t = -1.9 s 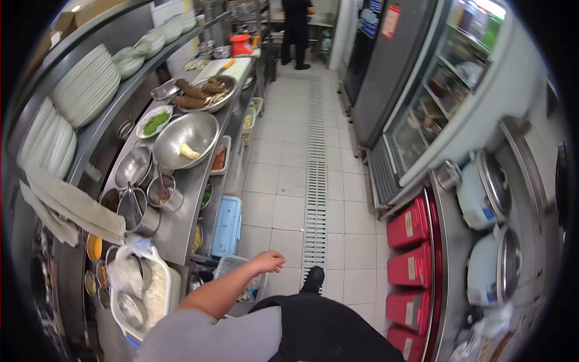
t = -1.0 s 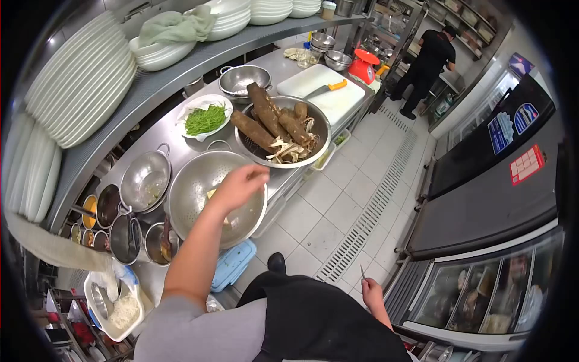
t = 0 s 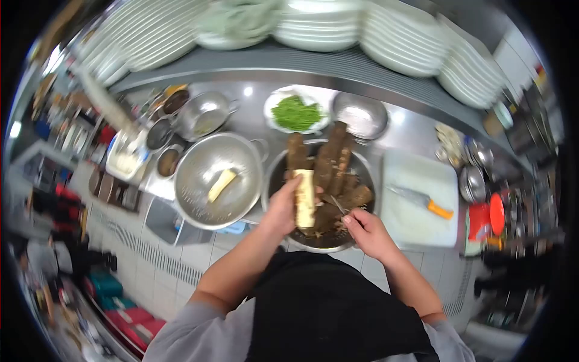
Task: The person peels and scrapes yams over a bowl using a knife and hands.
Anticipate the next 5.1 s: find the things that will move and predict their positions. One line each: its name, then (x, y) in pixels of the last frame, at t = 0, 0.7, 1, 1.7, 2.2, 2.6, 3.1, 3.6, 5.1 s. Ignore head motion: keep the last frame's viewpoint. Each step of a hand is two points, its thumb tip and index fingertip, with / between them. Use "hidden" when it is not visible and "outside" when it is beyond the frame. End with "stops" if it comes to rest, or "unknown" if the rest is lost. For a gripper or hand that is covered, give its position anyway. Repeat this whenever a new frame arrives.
partly peeled yam piece: (305, 198) (275, 215) (277, 205) (321, 203) (313, 193) (315, 189) (314, 196) (318, 197) (326, 203)
small paring knife: (339, 206) (308, 203) (312, 203) (321, 205) (328, 206) (331, 214) (325, 208) (332, 214) (334, 205)
left hand: (298, 175)/(314, 179) (273, 185)/(298, 194) (266, 179)/(293, 184) (296, 181)/(308, 177) (279, 170)/(307, 177) (276, 167)/(303, 172) (277, 171)/(300, 179) (282, 170)/(307, 177) (290, 175)/(313, 178)
right hand: (344, 221)/(346, 228) (313, 212)/(312, 201) (311, 210)/(308, 192) (328, 203)/(323, 183) (337, 221)/(335, 193) (334, 225)/(333, 195) (335, 220)/(327, 202) (338, 222)/(336, 195) (344, 212)/(336, 196)

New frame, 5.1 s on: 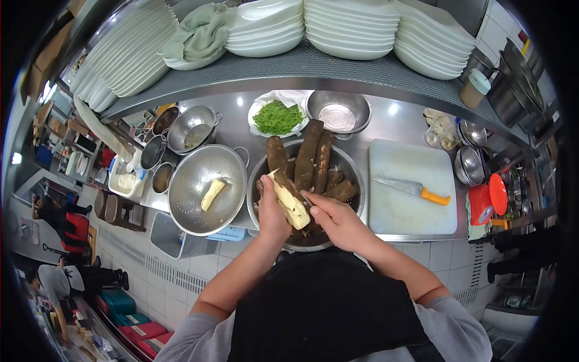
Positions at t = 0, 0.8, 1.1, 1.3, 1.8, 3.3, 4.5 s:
partly peeled yam piece: (290, 199) (319, 188) (292, 176) (292, 178) (291, 180) (293, 184) (302, 191)
small paring knife: (306, 201) (331, 161) (318, 191) (317, 205) (318, 203) (313, 195) (314, 194)
left hand: (261, 177)/(285, 177) (313, 204)/(313, 193) (286, 182)/(303, 172) (286, 183)/(303, 173) (289, 187)/(301, 177) (294, 192)/(303, 186) (298, 198)/(311, 195)
right hand: (315, 207)/(308, 192) (324, 178)/(323, 162) (324, 202)/(323, 180) (320, 216)/(322, 187) (319, 216)/(318, 189) (319, 200)/(319, 211) (322, 200)/(310, 193)

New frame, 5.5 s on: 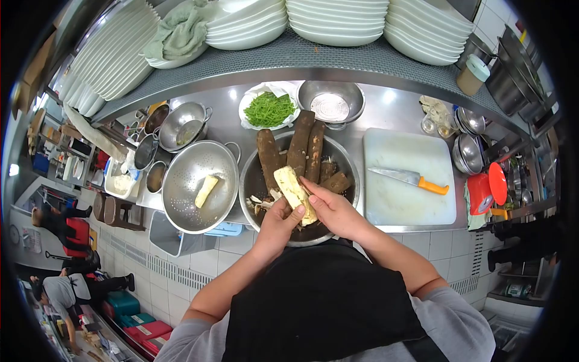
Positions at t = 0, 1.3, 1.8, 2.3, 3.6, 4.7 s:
partly peeled yam piece: (296, 195) (300, 203) (298, 201) (294, 203) (292, 208) (290, 207)
left hand: (302, 204)/(305, 195) (306, 213)/(303, 196) (308, 211)/(304, 194) (292, 196)/(290, 185) (303, 214)/(291, 196) (300, 220)/(297, 200)
right hand: (311, 198)/(303, 178) (313, 198)/(303, 178) (309, 193)/(300, 181) (308, 198)/(296, 190) (303, 216)/(301, 192) (313, 214)/(305, 195)

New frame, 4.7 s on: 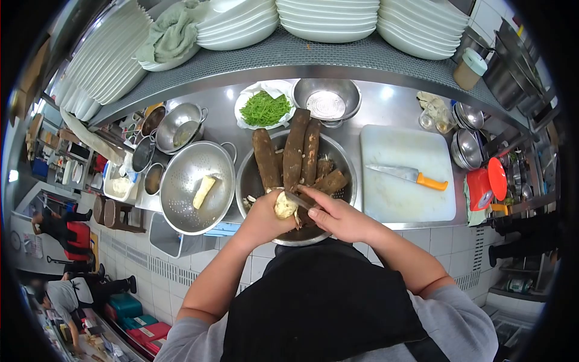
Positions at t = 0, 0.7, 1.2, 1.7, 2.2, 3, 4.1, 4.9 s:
partly peeled yam piece: (286, 206) (288, 204) (292, 207) (291, 224) (291, 220) (290, 205) (282, 202) (282, 196)
small paring knife: (299, 201) (292, 197) (288, 190) (293, 194) (298, 199) hidden (307, 175) (287, 198)
left hand: (296, 219)/(293, 199) (295, 211)/(282, 190) (296, 212)/(284, 201) (296, 243)/(302, 221) (293, 238)/(300, 219) (294, 206)/(285, 179) (270, 197)/(275, 179) (275, 194)/(266, 183)
right hand: (309, 213)/(301, 194) (297, 210)/(291, 192) (296, 206)/(292, 203) (306, 231)/(291, 209) (304, 208)/(290, 205) (298, 202)/(291, 182) (311, 184)/(307, 170) (305, 221)/(292, 197)

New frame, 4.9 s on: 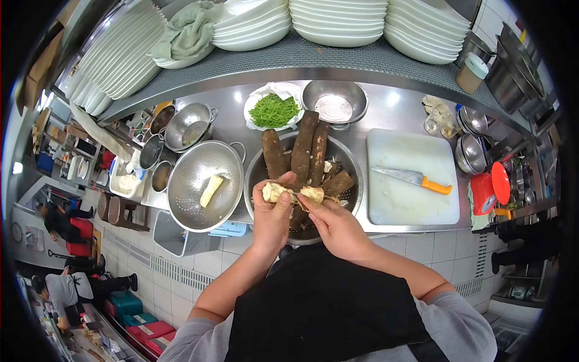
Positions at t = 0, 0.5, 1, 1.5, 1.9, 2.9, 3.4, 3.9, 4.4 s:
left hand: (284, 191)/(276, 180) (289, 200)/(279, 187) (293, 198)/(276, 188) (288, 201)/(274, 192) (292, 201)/(275, 191) (272, 190)/(270, 187) (280, 185)/(276, 184) (283, 184)/(274, 185) (283, 191)/(278, 187)
right hand: (313, 218)/(301, 195) (316, 211)/(303, 199) (312, 214)/(299, 190) (308, 216)/(295, 195) (309, 216)/(298, 193) (317, 216)/(304, 195) (318, 210)/(304, 191) (315, 209)/(303, 188) (315, 199)/(299, 195)

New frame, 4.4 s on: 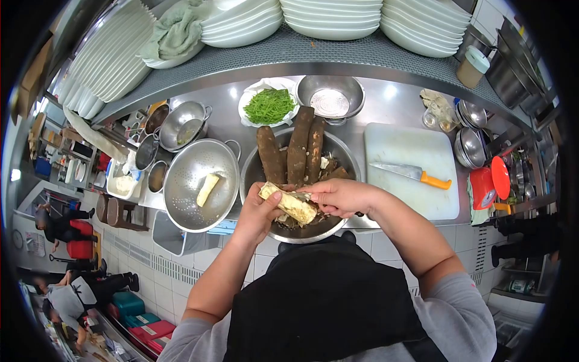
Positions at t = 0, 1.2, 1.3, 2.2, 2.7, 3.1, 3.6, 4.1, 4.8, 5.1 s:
partly peeled yam piece: (289, 204) (283, 199) (284, 202) (288, 207) (284, 202) (286, 200) (290, 205) (288, 209) (278, 195) (276, 194)
small paring knife: (303, 194) (299, 196) (300, 197) (297, 200) (296, 205) (298, 199) (295, 198) (291, 197) (311, 212) (311, 212)
left hand: (278, 190)/(274, 186) (276, 188)/(270, 184) (275, 190)/(271, 185) (276, 191)/(282, 186) (271, 190)/(278, 183) (281, 191)/(280, 181) (286, 196)/(285, 185) (279, 196)/(285, 184) (270, 189)/(275, 180) (267, 187)/(273, 181)
right hand: (312, 198)/(295, 194) (309, 203)/(296, 190) (310, 197)/(293, 189) (308, 205)/(295, 201) (308, 216)/(299, 197) (309, 210)/(305, 185) (302, 204)/(294, 196) (301, 202)/(295, 208) (319, 221)/(312, 192) (319, 222)/(310, 192)

